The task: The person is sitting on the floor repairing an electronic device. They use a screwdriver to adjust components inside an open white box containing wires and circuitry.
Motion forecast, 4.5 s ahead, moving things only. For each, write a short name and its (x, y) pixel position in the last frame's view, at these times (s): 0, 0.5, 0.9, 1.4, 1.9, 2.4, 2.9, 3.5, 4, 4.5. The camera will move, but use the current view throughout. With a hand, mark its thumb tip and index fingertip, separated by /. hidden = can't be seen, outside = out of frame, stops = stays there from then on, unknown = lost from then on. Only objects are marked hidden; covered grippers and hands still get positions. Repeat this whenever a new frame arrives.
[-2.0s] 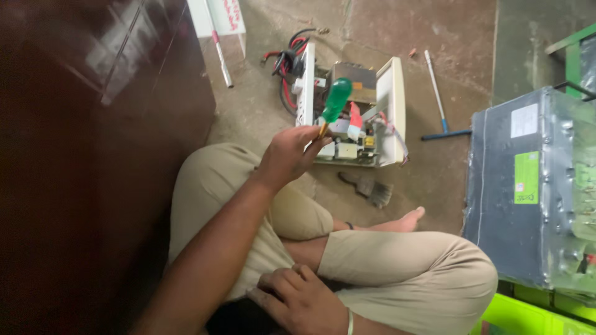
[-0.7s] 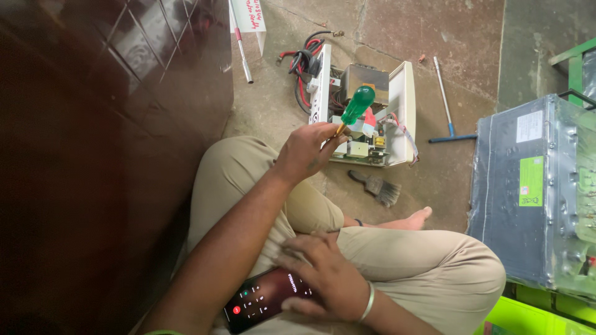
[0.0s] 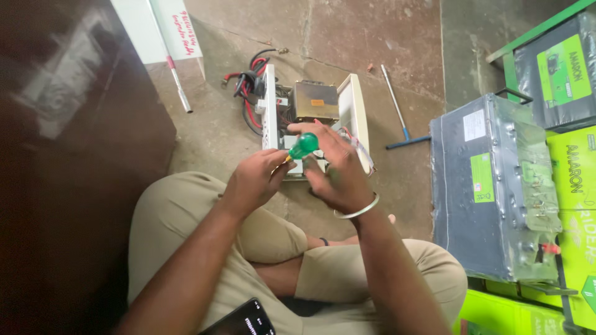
green-handled screwdriver: (292, 156) (323, 140) (394, 135) (285, 100) (245, 83) (239, 83) (253, 88) (248, 89) (262, 90) (263, 88)
left hand: (291, 166)/(288, 158) (289, 169)/(289, 161) (296, 176)/(303, 150) (265, 137)/(271, 136) (260, 128)/(266, 126) (260, 128)/(266, 126) (263, 129)/(269, 127) (260, 129)/(266, 127) stops
right hand: (302, 158)/(296, 129) (293, 162)/(295, 140) (335, 161)/(342, 139) (301, 181)/(299, 180) (273, 189)/(281, 193) (281, 183)/(284, 189) (278, 180)/(282, 186) (276, 190)/(281, 198) (267, 187)/(275, 193) (269, 183)/(272, 176)

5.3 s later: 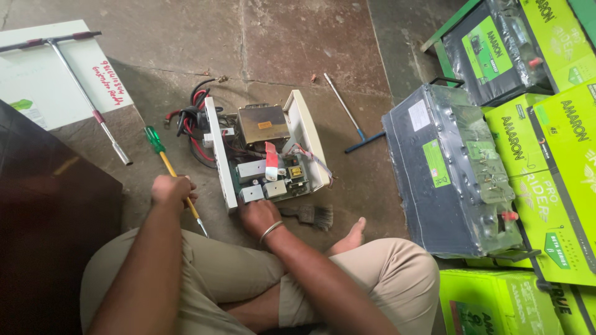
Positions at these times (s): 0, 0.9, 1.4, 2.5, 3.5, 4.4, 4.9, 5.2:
left hand: (188, 179)/(188, 181) (194, 186)/(164, 185) (201, 182)/(167, 182) (246, 187)/(243, 182) (244, 179)/(238, 173) (245, 176)/(239, 165) stops
right hand: (244, 208)/(243, 205) (248, 212)/(240, 203) (248, 211)/(240, 200) (259, 208)/(257, 208) (255, 211)/(255, 209) (250, 209)/(252, 208) stops

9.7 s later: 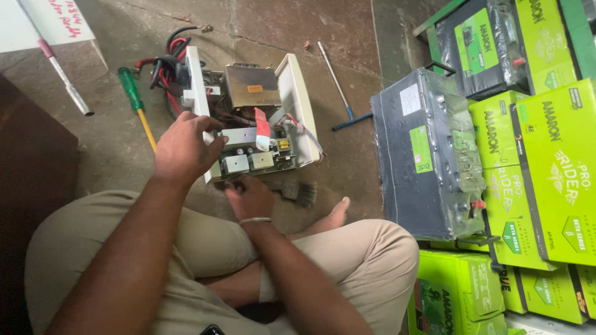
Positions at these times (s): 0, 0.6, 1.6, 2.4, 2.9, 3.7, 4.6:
left hand: (225, 141)/(218, 128) (224, 141)/(216, 129) (220, 143)/(214, 132) (214, 132)/(200, 122) (214, 131)/(201, 122) (204, 123)/(194, 116) (170, 118)/(141, 117)
right hand: (227, 185)/(236, 184) (223, 188)/(225, 187) (225, 184)/(228, 184) (226, 185)/(226, 178) (228, 185)/(225, 179) (229, 186)/(225, 175) (232, 181)/(224, 171)

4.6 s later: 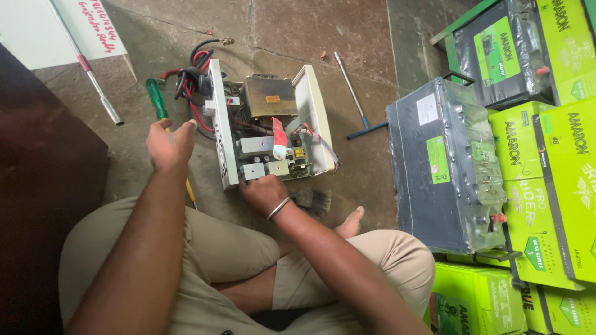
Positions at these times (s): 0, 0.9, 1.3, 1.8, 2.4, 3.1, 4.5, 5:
green-handled screwdriver: (165, 125) (172, 130) (169, 130) (270, 159) (265, 187) (256, 189) (245, 184) (250, 183)
left hand: (192, 123)/(166, 122) (186, 153)/(159, 148) (180, 152)/(180, 159) (253, 180)/(251, 168) (245, 189)/(247, 177) (244, 190)/(247, 176) (239, 183)/(237, 177) (244, 186)/(242, 177)
right hand: (248, 186)/(241, 175) (251, 194)/(245, 187) (281, 221)/(279, 191) (285, 192)/(285, 166) (254, 183)/(258, 171) (248, 186)/(250, 172) (233, 184)/(246, 172) (237, 181)/(246, 170)

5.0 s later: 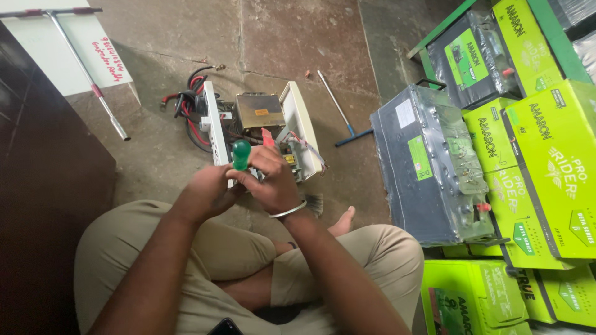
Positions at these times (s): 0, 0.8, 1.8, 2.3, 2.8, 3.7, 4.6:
green-handled screwdriver: (239, 166) (233, 165) (236, 180) (237, 178) (234, 164) (331, 155) (342, 150)
left hand: (240, 185)/(239, 177) (239, 179)/(237, 177) (239, 182)/(236, 182) (242, 184)/(238, 178) (244, 183)/(239, 174) (308, 175)/(309, 167) (327, 162)/(332, 155)
right hand: (231, 174)/(239, 164) (231, 176)/(237, 165) (229, 169)/(219, 143) (239, 174)/(216, 152) (231, 169)/(225, 146) (331, 149)/(336, 119) (355, 138)/(361, 125)

